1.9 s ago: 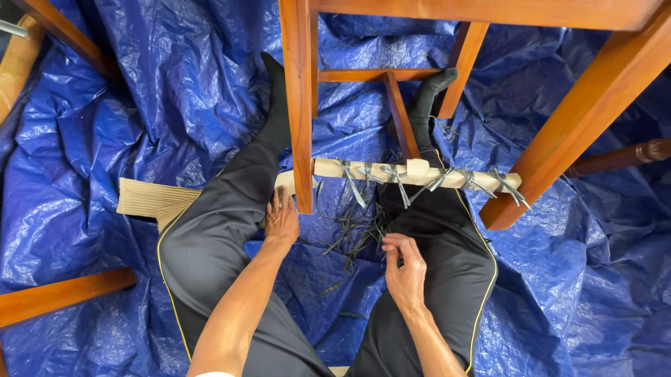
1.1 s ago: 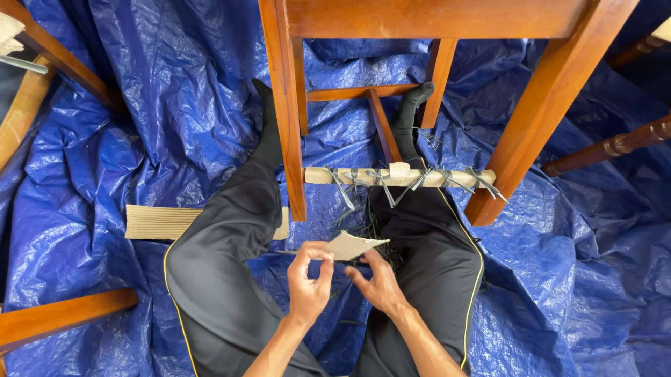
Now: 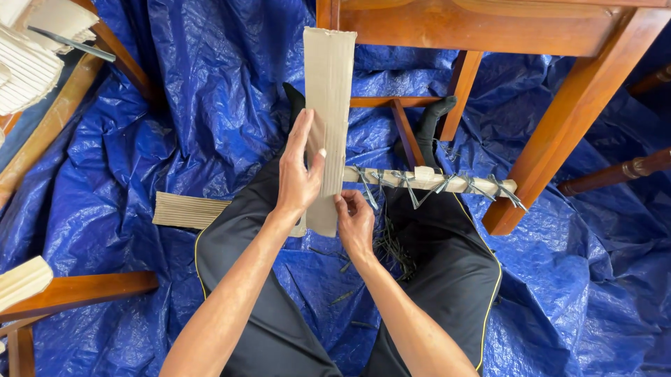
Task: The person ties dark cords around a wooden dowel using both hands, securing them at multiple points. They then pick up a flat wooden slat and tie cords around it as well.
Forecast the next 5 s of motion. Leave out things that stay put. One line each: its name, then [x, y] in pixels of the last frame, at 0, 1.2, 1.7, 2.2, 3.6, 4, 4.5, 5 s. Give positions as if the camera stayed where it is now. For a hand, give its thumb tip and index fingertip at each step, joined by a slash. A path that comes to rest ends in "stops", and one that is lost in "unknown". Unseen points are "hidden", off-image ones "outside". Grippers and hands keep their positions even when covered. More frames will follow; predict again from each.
corrugated cardboard strip: [327, 131] [324, 118] [323, 120] [323, 120] [324, 119] [329, 123] [331, 132] [335, 147]
dark grey cord: hidden hidden hidden hidden [347, 216] [427, 180] [445, 205] [432, 166]
left hand: [322, 152]/[308, 111] [323, 110]/[311, 81] [336, 116]/[317, 91] [342, 118]/[318, 94] [339, 117]/[314, 93] [348, 126]/[304, 101] [346, 136]/[319, 114] [351, 148]/[323, 138]
right hand: [338, 196]/[337, 197] [335, 211]/[335, 212] [335, 210]/[333, 212] [326, 201]/[334, 187] [355, 232]/[350, 220] [432, 180]/[425, 173] [463, 204]/[462, 196] [451, 175]/[447, 164]

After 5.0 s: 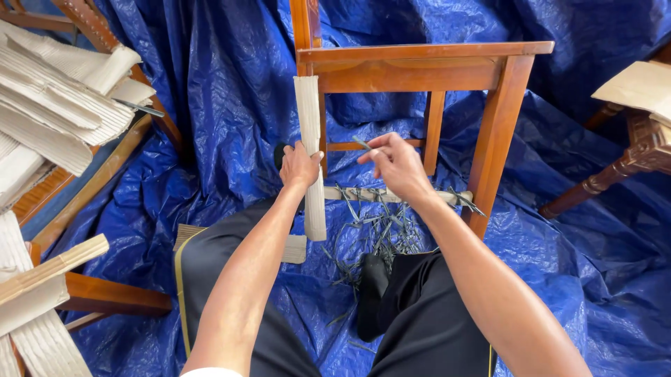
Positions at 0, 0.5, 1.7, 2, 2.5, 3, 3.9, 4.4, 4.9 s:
corrugated cardboard strip: [311, 152] [313, 150] [310, 124] [311, 123] [311, 125] [314, 130] [309, 128] [307, 125] [303, 119]
dark grey cord: [364, 145] [362, 149] hidden hidden hidden hidden hidden [325, 131] [302, 131]
left hand: [322, 152]/[304, 146] [323, 149]/[306, 143] [321, 140]/[314, 124] [316, 148]/[315, 129] [316, 138]/[315, 119] [318, 138]/[316, 122] [302, 128]/[306, 113] [292, 120]/[290, 125] [298, 135]/[295, 142]
right hand: [377, 149]/[375, 144] [369, 147]/[373, 143] [319, 136]/[313, 135] [311, 134]/[313, 133] [308, 125]/[313, 120] [309, 129]/[319, 119] [308, 129]/[315, 125] [305, 134]/[336, 128] [307, 131]/[324, 132]

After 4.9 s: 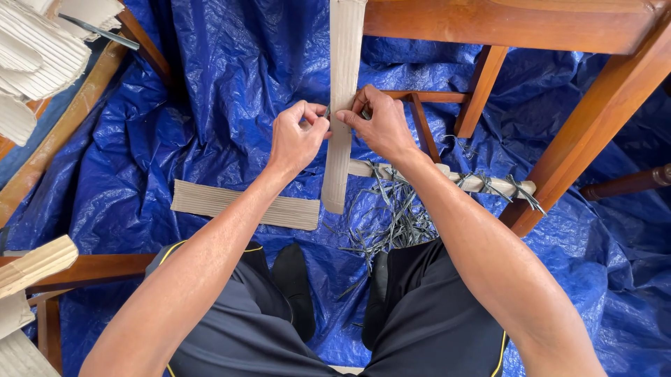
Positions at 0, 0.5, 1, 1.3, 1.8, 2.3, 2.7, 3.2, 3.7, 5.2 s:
dark grey cord: [329, 112] [353, 119] [335, 126] [330, 119] [332, 110] [343, 108] [342, 108] [334, 115] [346, 114] [354, 97]
left hand: [323, 117]/[318, 127] [325, 120]/[320, 128] [330, 128]/[327, 133] [337, 131]/[334, 123] [343, 145]/[334, 148] [349, 123]/[338, 126] [330, 104]/[333, 98] [334, 117]/[338, 107] [337, 90]/[337, 116] [350, 99]/[346, 85]
right hand: [337, 112]/[361, 113] [382, 126]/[357, 115] [343, 118]/[343, 113] [343, 115]/[342, 111] [341, 107]/[344, 100] [343, 126]/[337, 116] [335, 107]/[335, 112] [338, 109]/[333, 106] [345, 114]/[348, 105] [358, 91]/[368, 93]

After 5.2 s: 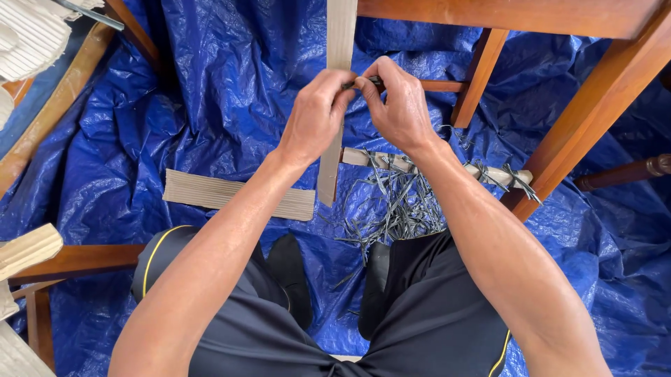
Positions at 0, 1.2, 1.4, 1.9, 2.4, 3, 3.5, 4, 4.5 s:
dark grey cord: [353, 85] [344, 89] [338, 81] [346, 77] [335, 87] [332, 88] [332, 85] [331, 83] [327, 84]
left hand: [349, 87]/[345, 72] [326, 84]/[325, 91] [348, 98]/[342, 96] [336, 82]/[339, 65] [333, 91]/[327, 86] [330, 87]/[325, 83] [323, 83]/[302, 79] [335, 91]/[330, 89] [334, 93]/[317, 87]
right hand: [358, 79]/[368, 81] [348, 88]/[341, 83] [345, 86]/[344, 77] [339, 87]/[343, 83] [340, 80]/[344, 77] [339, 92]/[340, 82] [344, 92]/[342, 93] [340, 88]/[337, 95] [335, 83]/[343, 97]

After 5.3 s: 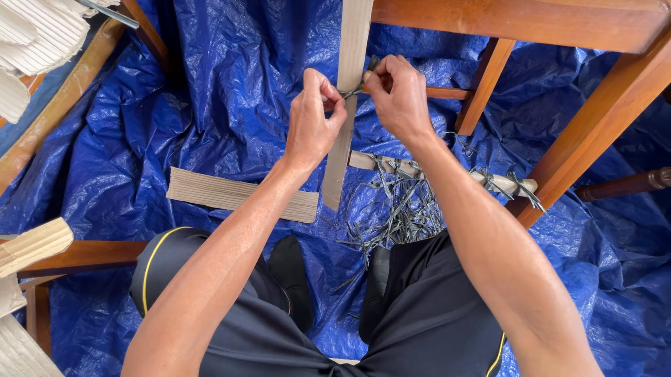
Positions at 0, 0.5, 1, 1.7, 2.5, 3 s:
corrugated cardboard strip: [347, 103] [343, 105] [343, 107] [349, 120] [351, 108] [351, 108]
dark grey cord: hidden hidden hidden hidden [346, 222] [367, 191]
left hand: [342, 101]/[328, 92] [357, 145]/[341, 114] [359, 136]/[341, 106] [350, 142]/[318, 110] [316, 144]/[319, 144] [324, 120]/[331, 116]
right hand: [370, 72]/[382, 80] [364, 113]/[371, 108] [360, 117]/[367, 111] [409, 181]/[416, 179] [340, 223]/[345, 218] [384, 188]/[377, 186]

